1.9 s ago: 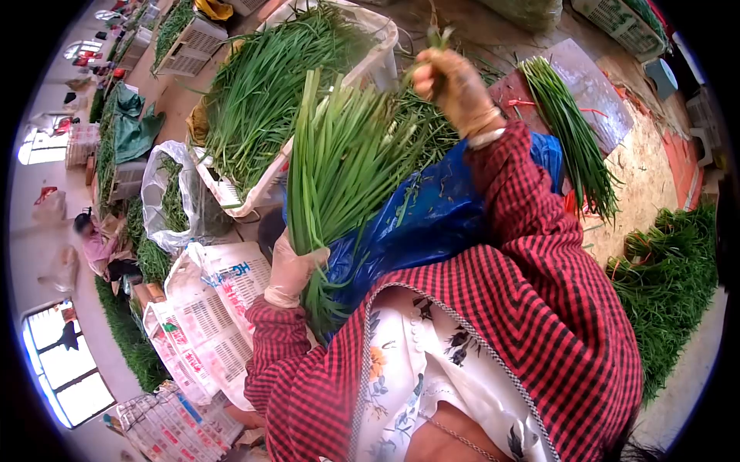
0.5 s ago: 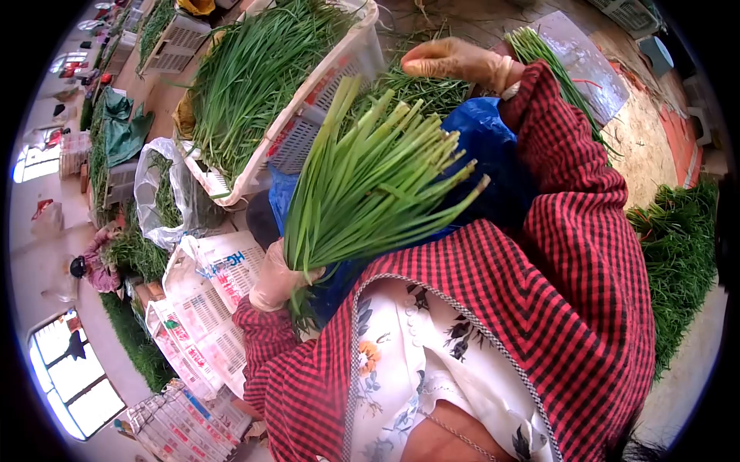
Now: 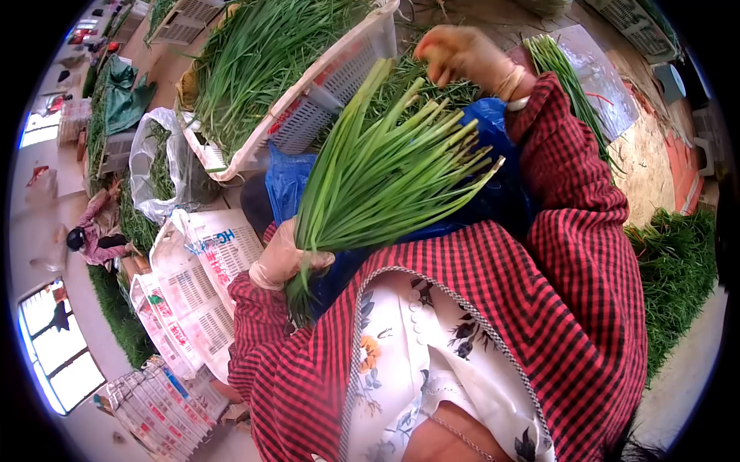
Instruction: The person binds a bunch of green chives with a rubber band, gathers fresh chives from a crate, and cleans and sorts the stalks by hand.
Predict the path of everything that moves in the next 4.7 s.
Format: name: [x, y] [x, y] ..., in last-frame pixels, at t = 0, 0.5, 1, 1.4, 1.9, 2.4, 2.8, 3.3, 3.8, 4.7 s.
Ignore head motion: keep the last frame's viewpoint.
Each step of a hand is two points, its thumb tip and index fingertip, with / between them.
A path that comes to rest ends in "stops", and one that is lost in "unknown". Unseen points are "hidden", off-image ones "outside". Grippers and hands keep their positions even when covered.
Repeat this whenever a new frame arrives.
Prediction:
bunch of green chives: [368, 185] [364, 188] [359, 176] [340, 164] [362, 169] [322, 145] [330, 151] [331, 144] [322, 150] [327, 155]
left hand: [333, 258]/[334, 226] [336, 251]/[339, 220] [330, 241]/[334, 204] [331, 226]/[337, 194] [341, 242]/[346, 214] [302, 215]/[338, 204] [310, 221]/[342, 215] [300, 218]/[333, 207] [308, 232]/[339, 220] [300, 252]/[326, 221]
right hand: [427, 52]/[418, 54] [360, 110]/[351, 97] [404, 61]/[400, 56] [368, 126]/[342, 70] [462, 6]/[449, 12] [409, 56]/[403, 37] [381, 72]/[378, 67] [429, 73]/[425, 40] [433, 35]/[425, 37] [408, 86]/[392, 73]

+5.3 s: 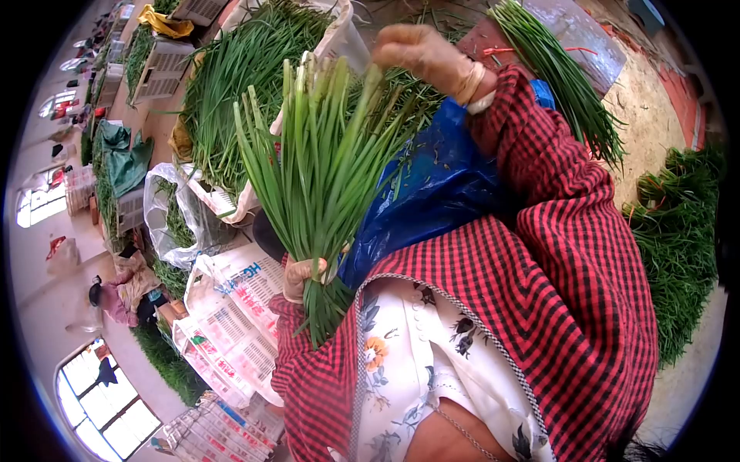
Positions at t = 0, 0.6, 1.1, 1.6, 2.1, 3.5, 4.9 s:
bunch of green chives: [320, 185] [322, 190] [337, 190] [342, 189] [346, 185] [305, 188] [363, 75]
left hand: [318, 265]/[335, 239] [335, 266]/[333, 232] [343, 263]/[334, 234] [348, 260]/[340, 236] [352, 260]/[345, 236] [316, 264]/[325, 236] [409, 139]/[341, 88]
right hand: [376, 58]/[374, 58] [353, 127]/[336, 97] [410, 53]/[407, 46] [379, 101]/[363, 92] [386, 104]/[371, 87] [353, 132]/[368, 98] [355, 91]/[340, 86]

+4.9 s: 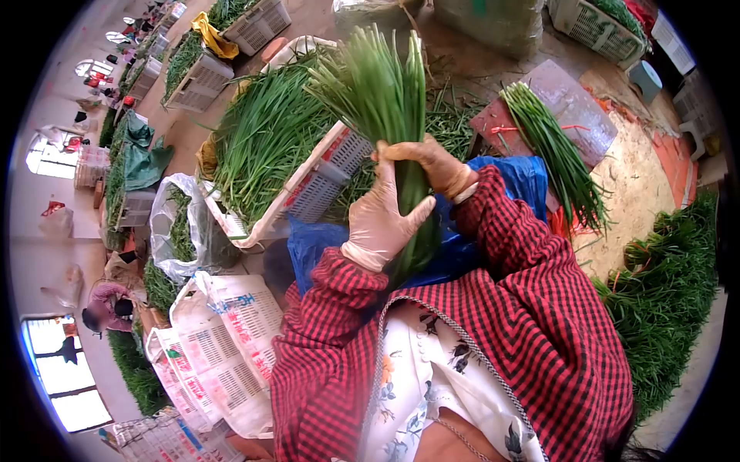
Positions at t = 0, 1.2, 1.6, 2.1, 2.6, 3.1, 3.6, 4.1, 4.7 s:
bunch of green chives: [399, 139] [426, 161] [434, 160] [432, 161] [441, 156] [436, 157] [431, 164] [424, 172] [428, 174]
left hand: [425, 196]/[382, 145] [331, 126]/[319, 113] [262, 126]/[263, 127] [358, 152]/[356, 146] [345, 182]/[337, 173] [430, 247]/[427, 243] [342, 163]/[353, 169] [325, 166]/[341, 160] [343, 168]/[351, 166]
right hand: [391, 150]/[378, 144] [431, 201]/[416, 189] [456, 190]/[429, 186] [454, 184]/[429, 188] [459, 178]/[435, 178] [454, 185]/[434, 185] unknown

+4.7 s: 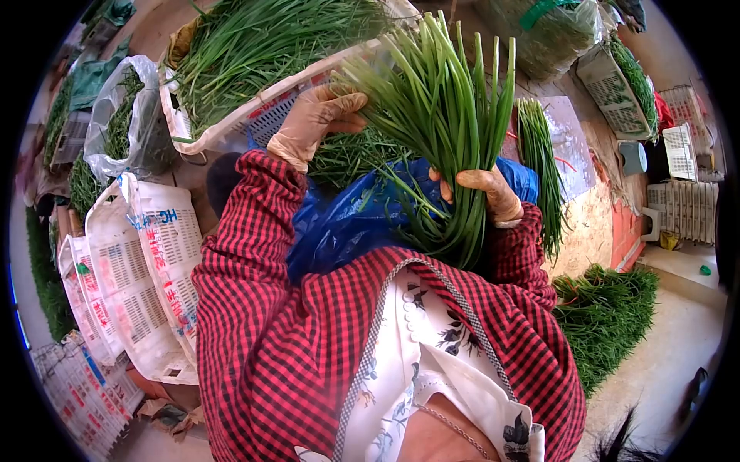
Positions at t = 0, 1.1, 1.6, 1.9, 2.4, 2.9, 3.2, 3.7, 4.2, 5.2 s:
bunch of green chives: [457, 141] [472, 150] [465, 150] [477, 149] [462, 148] [474, 143] [404, 151] [383, 144] [337, 140] [278, 115]
left hand: [359, 94]/[365, 96] [276, 101]/[265, 91] [374, 110]/[382, 109] [276, 78]/[277, 74] [370, 102]/[369, 117] [286, 86]/[290, 77] [319, 86]/[355, 60] [322, 73]/[373, 32] [188, 66]/[211, 35] [211, 49]/[215, 13]
right hand: [466, 179]/[441, 156] [484, 183]/[458, 164] [471, 189]/[449, 167] [486, 182]/[459, 164] [466, 186]/[446, 163] [481, 176]/[456, 155] [421, 205]/[399, 174] [415, 135]/[388, 150] [412, 173]/[389, 162] [311, 149]/[314, 87]

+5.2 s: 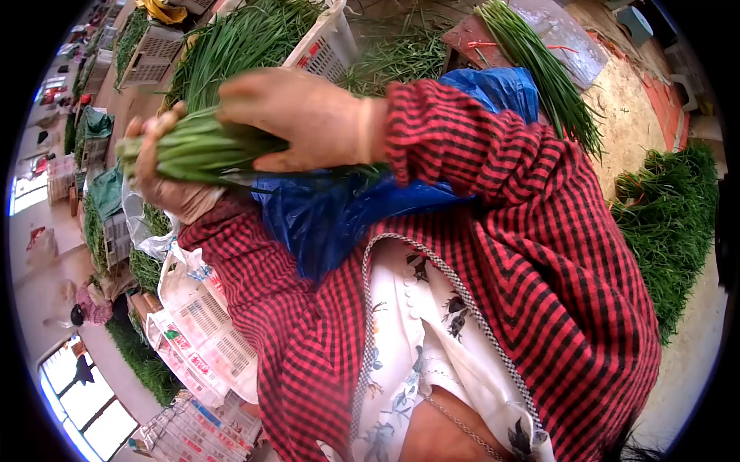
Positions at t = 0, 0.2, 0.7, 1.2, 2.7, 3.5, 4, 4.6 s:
bunch of green chives: [225, 150] [258, 147] [251, 166] [262, 173] [269, 184] [276, 192] [279, 195] [281, 200]
left hand: [149, 143]/[139, 120] [124, 220]/[115, 208] [138, 262]/[125, 254] [140, 248]/[130, 241] [174, 260]/[149, 268] [152, 273]/[146, 268] [158, 276]/[149, 271] [151, 283]/[151, 282]
right hand: [256, 162]/[230, 118] [387, 137]/[385, 128] [344, 123]/[336, 110] [352, 53]/[340, 50] [349, 103]/[345, 101] [369, 51]/[357, 43] [353, 105]/[353, 99] [347, 96]/[342, 96]

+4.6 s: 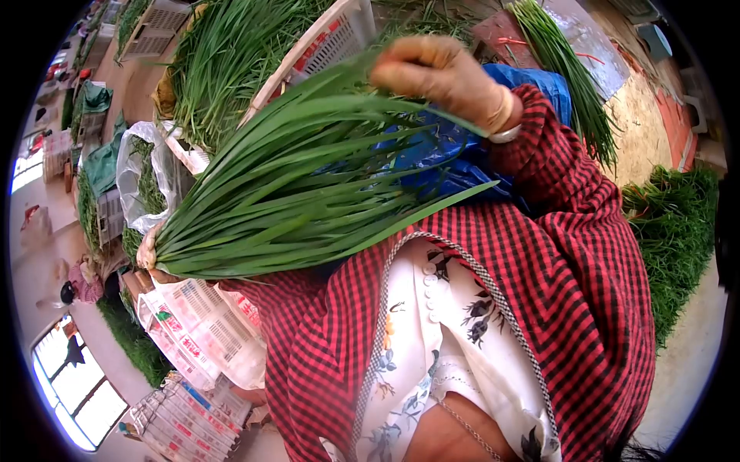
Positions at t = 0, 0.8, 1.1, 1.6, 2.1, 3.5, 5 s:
bunch of green chives: [287, 185] [290, 181] [292, 177] [288, 173] [284, 171] [294, 169] [287, 185]
left hand: [144, 274]/[145, 273] [148, 265]/[144, 260] [150, 258]/[146, 252] [147, 262]/[141, 252] [144, 257]/[139, 250] [152, 245]/[146, 238] [152, 269]/[145, 263]
right hand: [384, 81]/[376, 80] [369, 98]/[368, 96] [373, 89]/[367, 84] [455, 44]/[451, 24] [356, 100]/[349, 94] [356, 99]/[353, 91] [362, 97]/[357, 86]

